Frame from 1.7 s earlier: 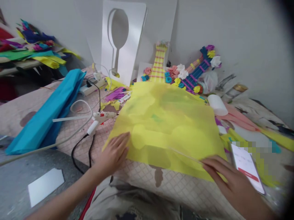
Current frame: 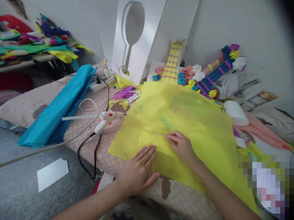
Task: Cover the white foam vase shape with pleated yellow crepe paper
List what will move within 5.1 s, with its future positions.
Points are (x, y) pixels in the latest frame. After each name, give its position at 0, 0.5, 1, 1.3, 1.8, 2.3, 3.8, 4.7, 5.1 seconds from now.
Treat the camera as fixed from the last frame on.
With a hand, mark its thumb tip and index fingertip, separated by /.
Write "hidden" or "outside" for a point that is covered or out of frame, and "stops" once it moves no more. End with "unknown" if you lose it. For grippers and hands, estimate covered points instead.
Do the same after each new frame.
thin wooden stick: (159, 134) (165, 137) (165, 142) (159, 146) (161, 150) (165, 149) (164, 145) (200, 159) (226, 165)
left hand: (158, 175)/(159, 152) (155, 171)/(155, 148) (132, 155)/(137, 139) (130, 152)/(134, 138) (130, 152)/(133, 138) (130, 152)/(132, 138) (131, 152)/(133, 137) (131, 153)/(133, 136) (137, 147)/(144, 135)
right hand: (168, 137)/(164, 137) (173, 144)/(167, 143) (174, 151)/(167, 150) (173, 154)/(166, 153) (173, 162)/(166, 159) (171, 163)/(167, 158) (168, 160)/(163, 158) (207, 173)/(201, 170) (231, 177)/(223, 172)

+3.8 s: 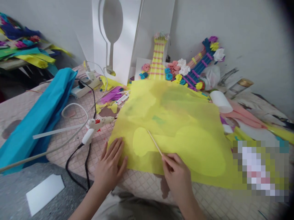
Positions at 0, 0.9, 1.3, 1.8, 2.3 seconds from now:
thin wooden stick: (157, 146) (191, 153) (214, 154) (214, 149) (211, 154)
left hand: (125, 158)/(126, 142) (126, 158)/(126, 141) (130, 152)/(136, 138) (185, 133)/(190, 130) (185, 133)/(190, 127)
right hand: (164, 159)/(159, 158) (202, 165)/(196, 162) (223, 164)/(216, 161) (223, 161)/(216, 157) (219, 164)/(213, 161)

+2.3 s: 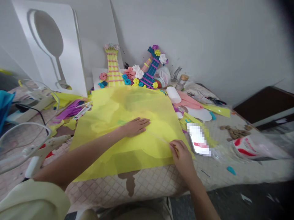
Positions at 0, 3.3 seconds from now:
thin wooden stick: (164, 141) (207, 195)
white hot glue gun: (48, 147) (146, 148)
left hand: (146, 129)/(151, 123) (134, 186)/(137, 174)
right hand: (172, 147)/(169, 146) (122, 191)/(126, 163)

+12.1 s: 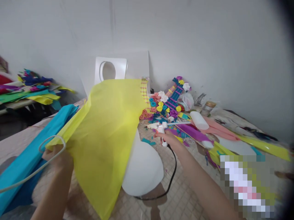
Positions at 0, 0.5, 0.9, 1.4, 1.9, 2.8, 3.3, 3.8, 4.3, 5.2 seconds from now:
white hot glue gun: (158, 127) (150, 124) (154, 125) (159, 139) (150, 130) (147, 129) (147, 130) (148, 132) (149, 134) (149, 138)
white foam vase shape: (140, 160) (140, 160) (140, 160) (133, 168) stops
right hand: (155, 135)/(156, 135) (148, 130)/(150, 133) (149, 131)/(150, 131) (153, 145)/(152, 147) (146, 136)/(147, 137) (143, 134)/(142, 137) (143, 136)/(143, 139) (144, 137)/(144, 141) (144, 140)/(146, 144) (148, 148)/(151, 151)

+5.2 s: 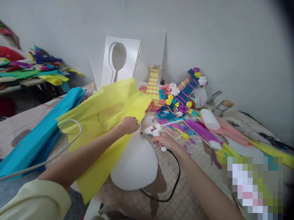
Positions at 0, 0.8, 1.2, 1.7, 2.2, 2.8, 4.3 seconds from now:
white hot glue gun: (155, 130) (155, 134) (158, 136) (164, 142) (170, 150) (176, 162) (131, 174)
left hand: (138, 124)/(134, 126) (138, 124)/(134, 127) (138, 124)/(134, 127) (137, 125)/(134, 127) (137, 125)/(134, 128) (138, 125)/(134, 128) (101, 188)/(104, 180)
right hand: (152, 140)/(156, 142) (155, 144)/(159, 148) (158, 147)/(162, 150) (165, 153)/(170, 156) (171, 161)/(176, 166) (177, 176)/(183, 182) (128, 190)/(129, 191)

